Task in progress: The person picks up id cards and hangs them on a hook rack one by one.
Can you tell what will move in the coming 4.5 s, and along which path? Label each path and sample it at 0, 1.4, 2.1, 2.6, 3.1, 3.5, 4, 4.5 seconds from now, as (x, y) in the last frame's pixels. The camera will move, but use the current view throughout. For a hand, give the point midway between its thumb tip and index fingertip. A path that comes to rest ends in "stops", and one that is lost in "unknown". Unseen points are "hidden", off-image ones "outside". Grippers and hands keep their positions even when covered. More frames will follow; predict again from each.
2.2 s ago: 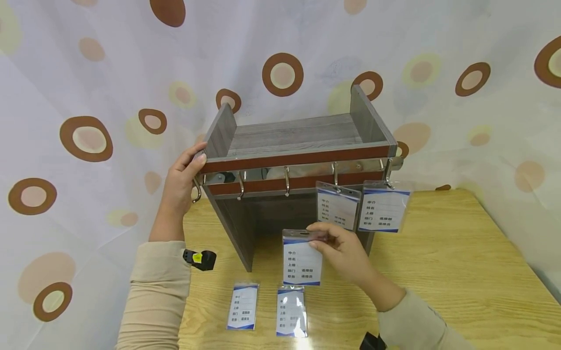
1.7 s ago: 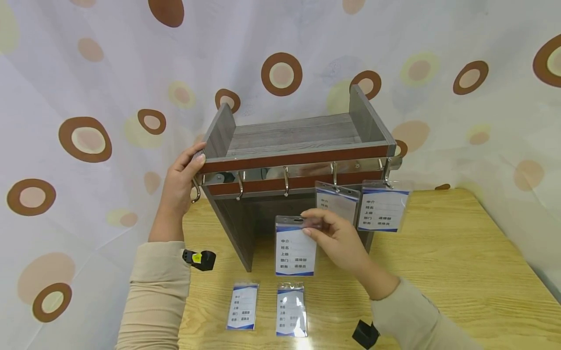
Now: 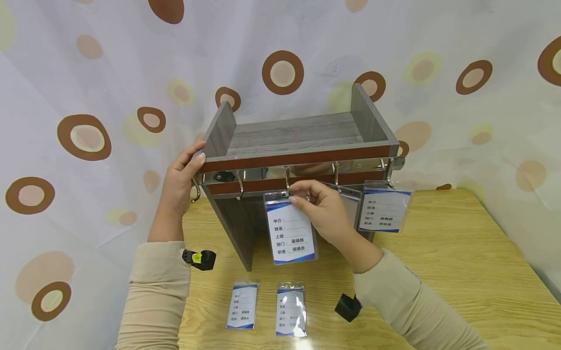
blue and white ID card in plastic sleeve: (290, 228) (290, 216) stops
right hand: (297, 194) (305, 199) (313, 229) (315, 248) (311, 264) (309, 275) (305, 279) (302, 287)

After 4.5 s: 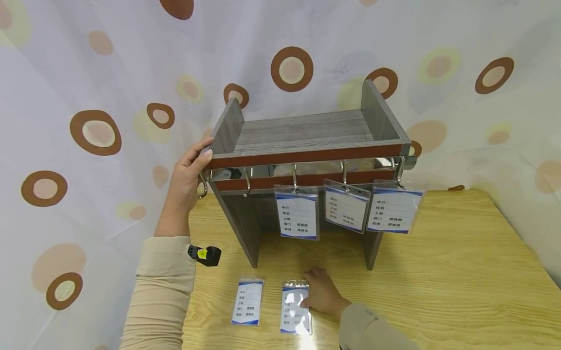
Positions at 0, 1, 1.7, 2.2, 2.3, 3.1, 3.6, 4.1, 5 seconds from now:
blue and white ID card in plastic sleeve: (296, 307) (295, 305) (296, 297) (283, 293) (281, 293) (268, 270) (265, 256) (255, 241) (244, 228)
right hand: (307, 286) (309, 281) (307, 273) (296, 270) (294, 269) (283, 242) (279, 226) (271, 213) (256, 195)

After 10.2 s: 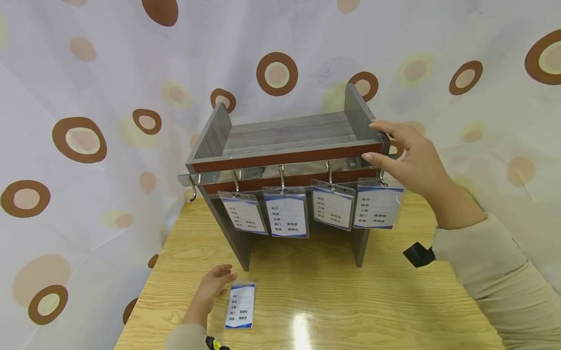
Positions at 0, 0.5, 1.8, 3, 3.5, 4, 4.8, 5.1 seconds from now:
blue and white ID card in plastic sleeve: (240, 306) (240, 306) (241, 306) (247, 306) (240, 302) (230, 294) (230, 272) (229, 263)
left hand: (243, 266) (245, 272) (248, 278) (248, 285) (243, 275) (234, 263) (230, 245) (229, 238)

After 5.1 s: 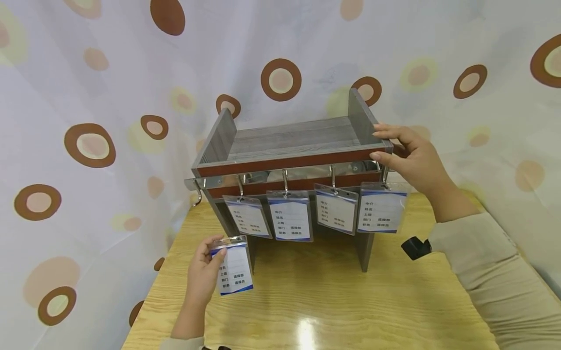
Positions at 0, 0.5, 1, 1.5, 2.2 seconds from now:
blue and white ID card in plastic sleeve: (233, 265) (229, 257) (218, 246) (210, 239) (206, 235)
left hand: (233, 241) (226, 232) (214, 221) (204, 211) (201, 207)

